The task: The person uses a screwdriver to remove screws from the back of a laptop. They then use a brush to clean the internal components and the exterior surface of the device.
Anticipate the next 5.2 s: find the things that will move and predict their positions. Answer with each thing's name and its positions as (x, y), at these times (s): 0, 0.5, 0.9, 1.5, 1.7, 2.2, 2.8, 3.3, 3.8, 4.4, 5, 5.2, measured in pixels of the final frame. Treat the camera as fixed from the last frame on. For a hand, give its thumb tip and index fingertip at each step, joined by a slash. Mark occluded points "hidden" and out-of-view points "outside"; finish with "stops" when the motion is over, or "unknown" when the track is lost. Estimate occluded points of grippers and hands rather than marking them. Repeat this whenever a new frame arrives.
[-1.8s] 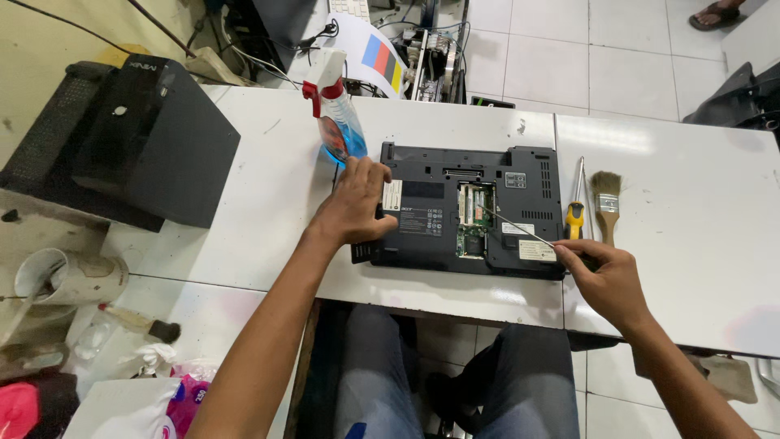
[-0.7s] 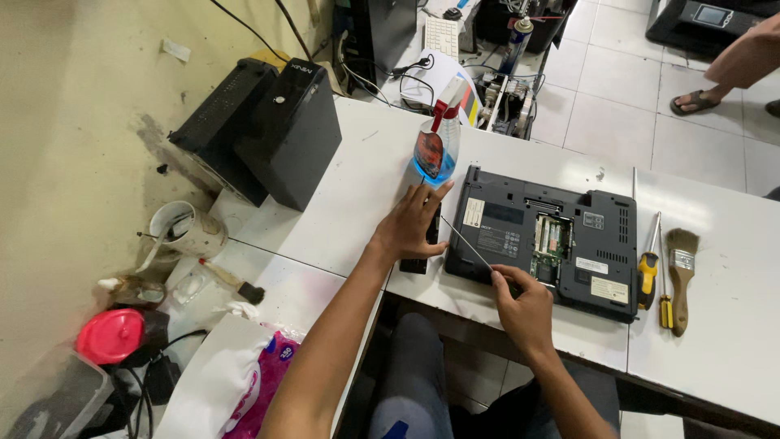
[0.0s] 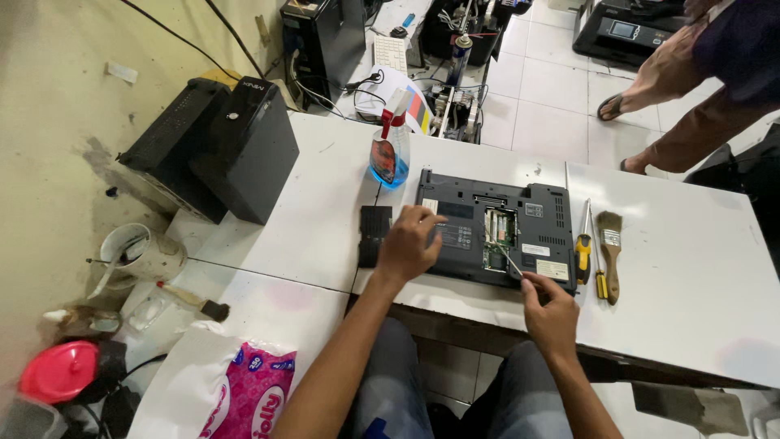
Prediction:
green-handled screwdriver: (518, 271) (534, 270) (549, 252) (535, 241) (536, 251) (530, 226) (518, 216) (507, 207) (510, 215) (524, 214) (539, 213) (556, 209)
left hand: (438, 235)/(444, 222) (478, 242)/(483, 232) (480, 237)/(485, 231) (479, 238)/(487, 226) (466, 217)/(476, 211) (474, 221)/(479, 221) (492, 224)/(499, 226) (503, 229)/(508, 226) (506, 225)/(509, 220) (505, 234)/(508, 229) (510, 245)/(521, 221) (490, 232)/(499, 213)
right hand: (526, 282)/(522, 273) (543, 281)/(541, 272) (559, 265)/(558, 256) (542, 250)/(539, 242) (551, 254)/(547, 251) (541, 224)/(536, 228) (503, 210)/(515, 211) (511, 212)/(506, 215) (524, 212)/(529, 207) (528, 225)/(514, 217) (572, 210)/(562, 212) (591, 200)/(595, 217)

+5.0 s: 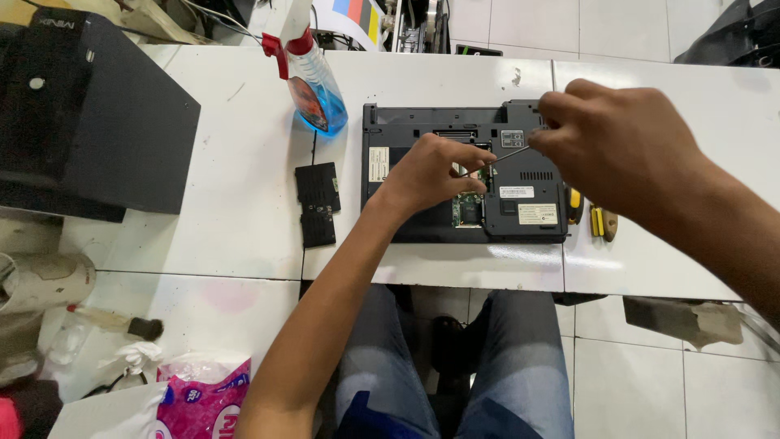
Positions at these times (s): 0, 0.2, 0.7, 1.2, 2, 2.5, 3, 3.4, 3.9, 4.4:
green-handled screwdriver: (518, 151) (540, 142) (559, 177) (530, 186) (413, 210) (461, 201) (586, 184) (600, 209) (588, 215) (590, 240)
small black square piece: hidden hidden hidden (405, 172) (280, 203) stops
left hand: (485, 193)/(495, 160) (458, 178)/(468, 151) (439, 187)/(455, 192) (401, 174)/(403, 171) (277, 198)/(286, 200) (273, 195)/(285, 189) (332, 159)/(335, 156) (477, 206)/(479, 179) (481, 211)/(478, 187) (485, 248)/(496, 198)
right hand: (563, 142)/(549, 146) (589, 124)/(594, 149) (582, 180)/(583, 174) (552, 195)/(551, 186) (430, 218)/(431, 211) (477, 211)/(480, 205) (609, 189)/(612, 185) (619, 220)/(618, 215) (608, 228)/(605, 222) (613, 253)/(607, 246)

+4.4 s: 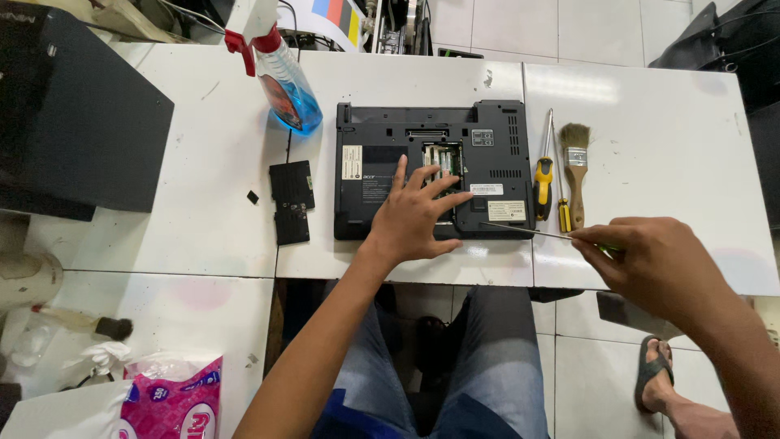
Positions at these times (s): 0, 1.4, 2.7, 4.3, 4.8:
green-handled screwdriver: (558, 235) (605, 189) (585, 179) (688, 192) (663, 91)
black laptop: (433, 172) (433, 172) (439, 197) (455, 166) (474, 165)
left hand: (459, 245)/(470, 196) (469, 268)/(470, 221) (468, 211)/(465, 172) (466, 178)/(489, 93) (476, 179)/(508, 95)
right hand: (579, 248)/(574, 241) (621, 192)/(622, 190) (597, 174)/(606, 182) (706, 205)/(707, 197) unknown

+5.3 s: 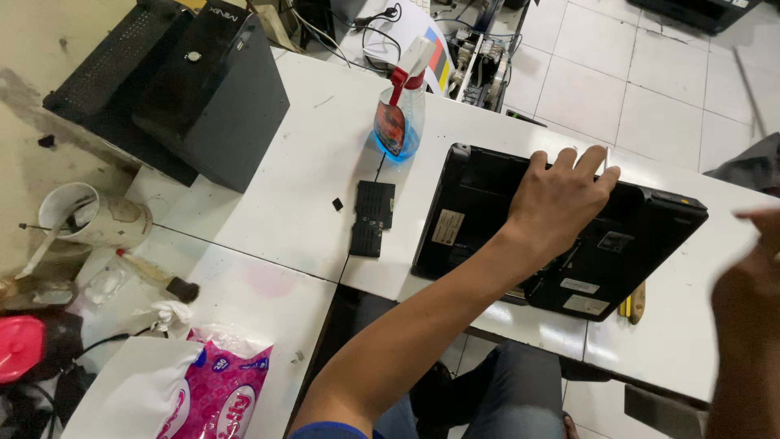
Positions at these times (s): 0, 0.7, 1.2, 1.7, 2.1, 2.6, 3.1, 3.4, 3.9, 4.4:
green-handled screwdriver: (758, 119) (661, 133) (608, 176) (534, 181) (518, 165) (490, 151) (456, 147) (462, 147) (444, 174) hidden
black laptop: (551, 232) (539, 240) (533, 251) (533, 253) (529, 254) (517, 260) (505, 263) stops
left hand: (557, 218)/(609, 174) (490, 209)/(429, 154) (492, 210)/(437, 165) (491, 211)/(436, 164) (491, 211)/(438, 166) (478, 205)/(429, 163) (468, 209)/(423, 162) (474, 211)/(435, 160) (460, 212)/(434, 151) (463, 162)/(474, 154)
right hand: (757, 182)/(743, 171) (680, 151)/(665, 142) (623, 186)/(617, 181) (551, 179)/(553, 182) (534, 164)/(532, 165) (510, 144)/(506, 138) (473, 133)/(477, 137) (484, 130)/(488, 130) (475, 145)/(478, 153) (456, 158)/(460, 127)

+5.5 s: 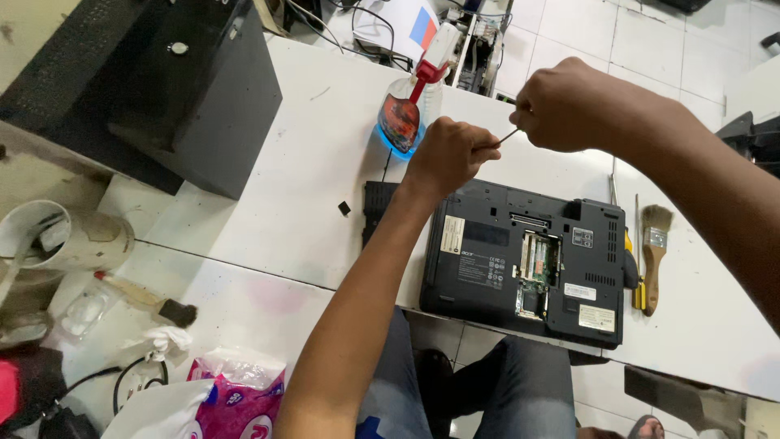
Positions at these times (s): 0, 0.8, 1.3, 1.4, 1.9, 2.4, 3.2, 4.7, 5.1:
green-handled screwdriver: (509, 134) (487, 132) (485, 134) (488, 136) (491, 138) (488, 139) (484, 141) (481, 137) (477, 143)
left hand: (502, 155)/(496, 145) (488, 158)/(470, 155) (477, 154)/(475, 149) (480, 155)/(474, 152) stops
right hand: (518, 115)/(547, 125) (510, 112)/(517, 131) (481, 113)/(498, 116) (495, 111)/(499, 125) (510, 111)/(519, 135) (503, 113)/(525, 133) (489, 138)/(470, 122) (500, 114)/(492, 115) (463, 115)/(475, 99)

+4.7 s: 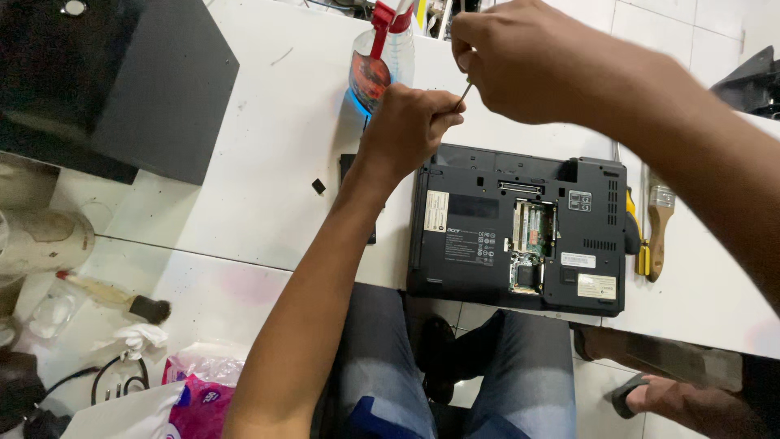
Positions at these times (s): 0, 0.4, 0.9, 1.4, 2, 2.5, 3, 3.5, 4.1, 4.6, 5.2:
right hand: (483, 64)/(475, 65) (439, 68)/(455, 47) (471, 90)/(459, 57) (504, 82)/(466, 86) (504, 73)/(511, 68) (463, 53)/(501, 44) (504, 83)/(453, 61) (466, 74)/(454, 74) (515, 77)/(464, 93) (471, 56)/(501, 73) (462, 35)/(520, 65)

